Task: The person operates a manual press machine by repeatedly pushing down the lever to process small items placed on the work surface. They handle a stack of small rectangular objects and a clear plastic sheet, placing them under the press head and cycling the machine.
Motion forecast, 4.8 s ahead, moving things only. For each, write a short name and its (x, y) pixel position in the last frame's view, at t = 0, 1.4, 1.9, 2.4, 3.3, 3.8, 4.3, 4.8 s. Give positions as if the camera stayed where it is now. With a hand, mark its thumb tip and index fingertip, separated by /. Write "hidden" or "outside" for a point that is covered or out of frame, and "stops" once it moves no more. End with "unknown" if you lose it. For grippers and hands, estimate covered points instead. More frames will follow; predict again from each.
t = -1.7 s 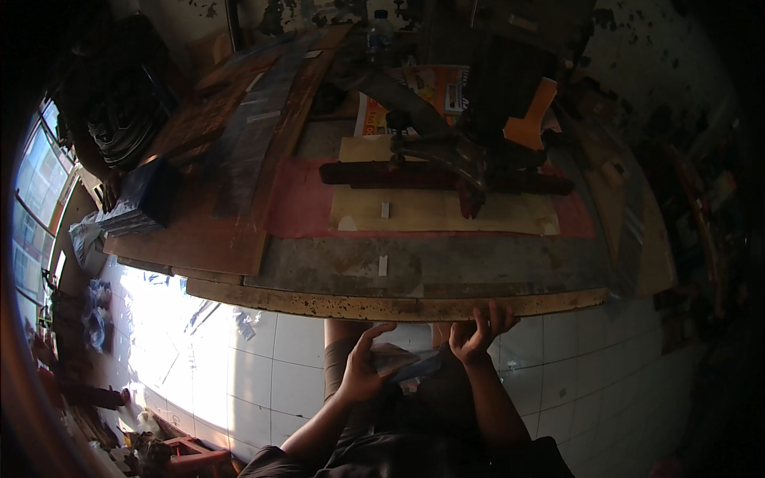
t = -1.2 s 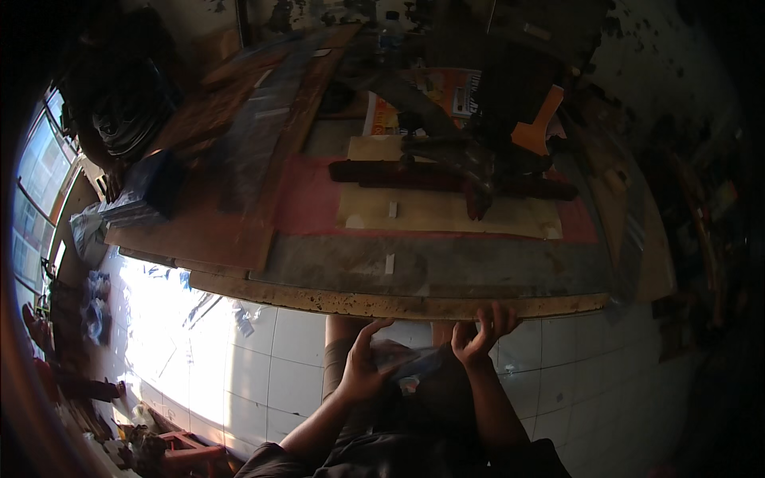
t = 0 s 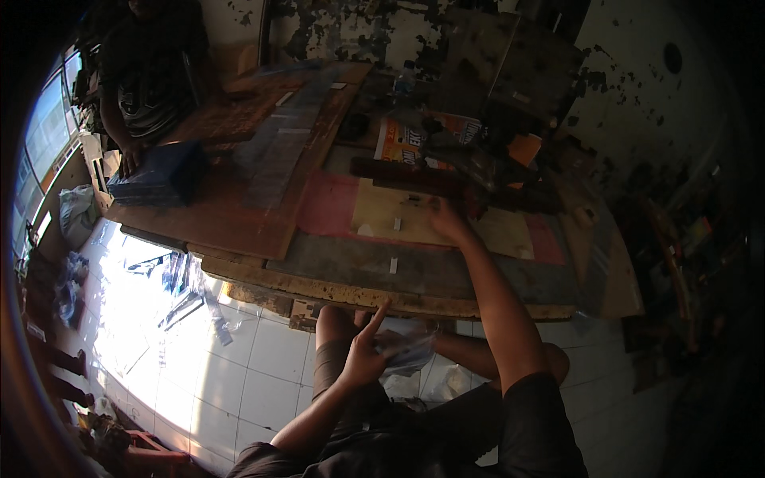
right hand: (429, 206)/(433, 194) (432, 258)/(432, 233) (433, 249)/(433, 224) (432, 249)/(432, 224) (432, 249)/(432, 226) (431, 249)/(431, 225) (452, 309)/(449, 284) (457, 332)/(480, 320)

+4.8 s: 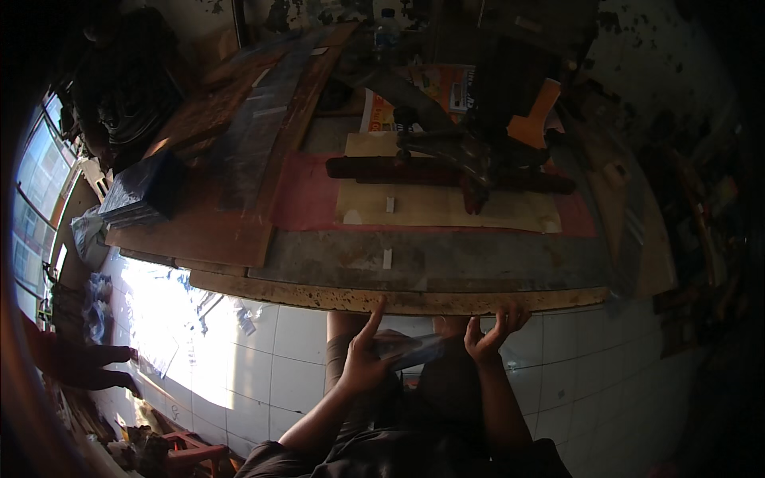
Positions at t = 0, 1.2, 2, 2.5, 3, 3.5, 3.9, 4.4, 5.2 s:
stack of clear plastic strips: (412, 350) (412, 349) (393, 336) (384, 343) (362, 302) (370, 317) (426, 342) (421, 356) (458, 374)
left hand: (408, 350)/(374, 296) (408, 351)/(373, 296) (395, 332)/(369, 276) (339, 298)/(329, 255) (304, 249)/(295, 217) (334, 270)/(296, 217) (421, 348)/(403, 295) (422, 370)/(421, 332) (455, 375)/(461, 342)

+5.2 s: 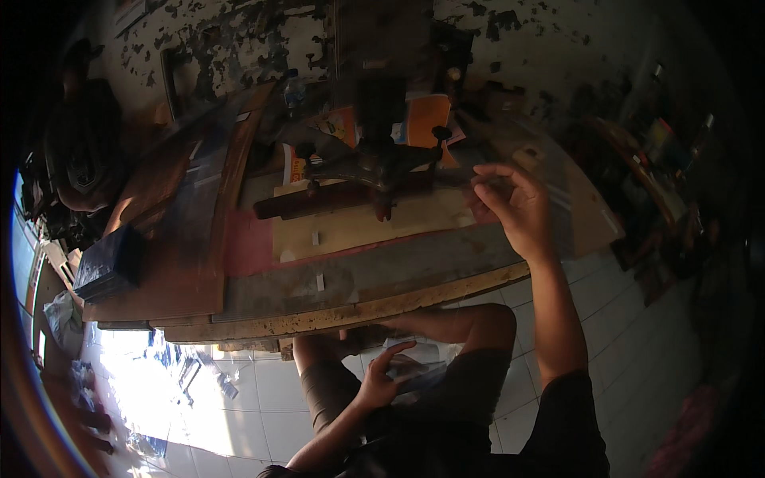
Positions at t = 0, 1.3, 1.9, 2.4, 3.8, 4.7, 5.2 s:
stack of clear plastic strips: (418, 373) (407, 362) (403, 364) (405, 362) (407, 361) (389, 351) (393, 359)
small clear plastic piece: (476, 177) (423, 172) (404, 163) (421, 160) (417, 158) hidden hidden
left hand: (417, 375)/(412, 343) (409, 365)/(389, 324) (404, 366)/(385, 329) (405, 364)/(388, 328) (407, 363)/(393, 332) (385, 353)/(375, 336) (386, 363)/(382, 354)
right hand: (477, 191)/(479, 165) (471, 165)/(467, 139) (444, 150)/(440, 131) (444, 138)/(439, 121) (433, 137)/(430, 119) (417, 413)/(411, 409) (486, 184)/(479, 184)

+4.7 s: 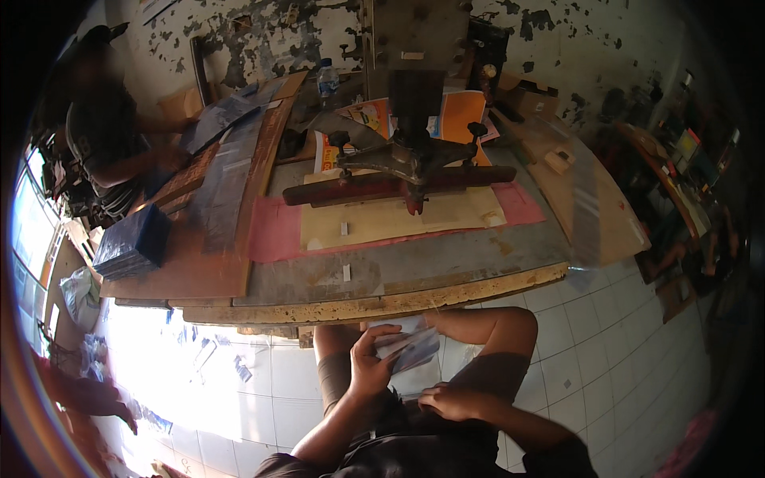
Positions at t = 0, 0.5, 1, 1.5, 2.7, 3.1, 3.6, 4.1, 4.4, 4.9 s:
stack of clear plastic strips: (409, 347) (412, 356) (408, 365) (408, 366) (414, 368) (425, 371) (450, 394) (451, 389) (446, 392) (442, 391)
left hand: (404, 349)/(397, 331) (404, 359)/(402, 349) (399, 367)/(398, 356) (401, 369)/(400, 359) (407, 369)/(408, 358) (415, 372)/(417, 344) (439, 412)/(460, 387) (440, 404)/(460, 379) (435, 403)/(455, 378) (428, 401)/(449, 375)
right hand: (429, 411)/(424, 407) (519, 185)/(511, 184) (509, 163)/(502, 167) (509, 163)/(502, 166) (509, 164)/(502, 167) (520, 229)/(506, 239) (500, 324)/(475, 316) (528, 272)/(564, 242) (529, 256)/(547, 233) (524, 244)/(530, 229)

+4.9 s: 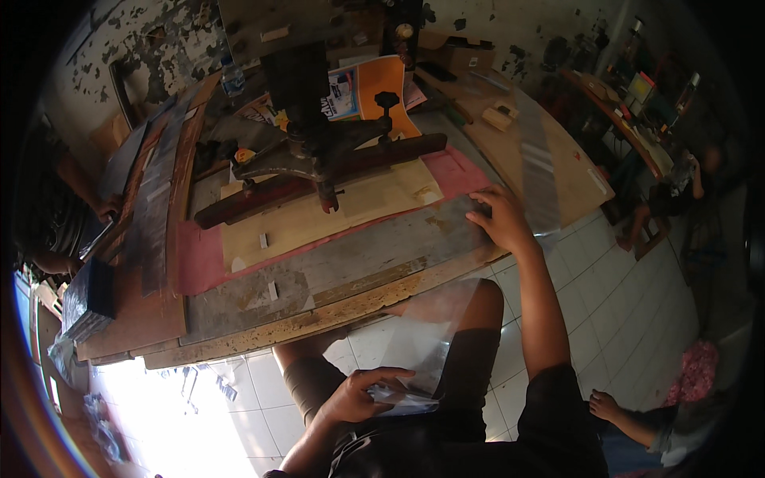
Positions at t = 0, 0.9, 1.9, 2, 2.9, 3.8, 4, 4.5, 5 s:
stack of clear plastic strips: (406, 392) (408, 391) (408, 391) (408, 391) (409, 389) (409, 391) (410, 394) (412, 401) (405, 425)
left hand: (394, 403)/(410, 375) (398, 403)/(413, 372) (399, 400)/(413, 371) (399, 400)/(413, 371) (399, 396)/(410, 367) (398, 402)/(366, 335) (396, 408)/(368, 339) (396, 419)/(380, 350) (390, 453)/(387, 385)
right hand: (470, 216)/(474, 197) (471, 213)/(473, 192) (469, 213)/(471, 196) (469, 213)/(470, 196) (465, 224)/(469, 209) (442, 365)/(443, 359) (448, 330)/(445, 322) (487, 285)/(486, 279) (483, 272)/(486, 267)

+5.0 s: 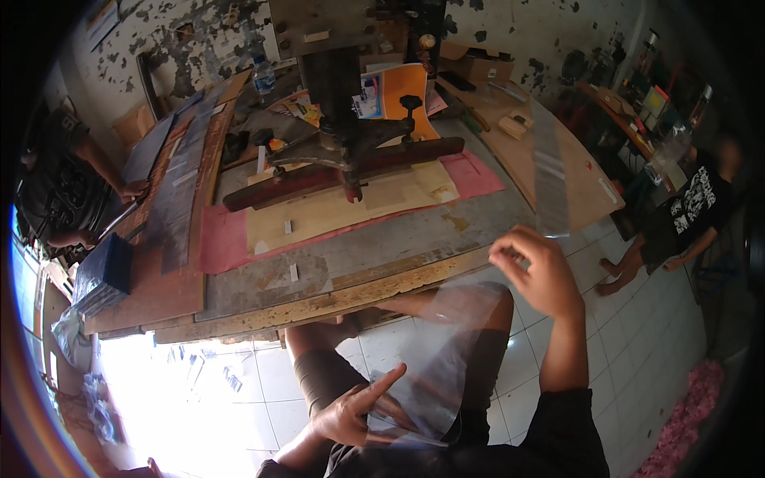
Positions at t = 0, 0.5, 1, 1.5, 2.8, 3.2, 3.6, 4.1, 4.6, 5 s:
stack of clear plastic strips: (412, 406) (403, 381) (401, 352) (401, 361) (386, 364) (384, 364) (384, 371) stops
large clear plastic cover sheet: (669, 158) (669, 158) (669, 158) (596, 128) (552, 167) (507, 153) (540, 140) (537, 144) (538, 142) (532, 141)
left hand: (394, 438)/(398, 365) (398, 394)/(386, 329) (405, 374)/(404, 350) (393, 364)/(394, 356) (376, 367)/(378, 359) (378, 366)/(376, 358) (376, 374)/(377, 365) stops
right hand: (496, 261)/(499, 257) (424, 342)/(425, 338) (412, 370)/(408, 359) (574, 148)/(588, 146) (576, 158)/(579, 140) (574, 148)/(572, 153) (567, 203)/(587, 177) (578, 204)/(581, 168) (587, 202)/(582, 166) (587, 193)/(586, 163)

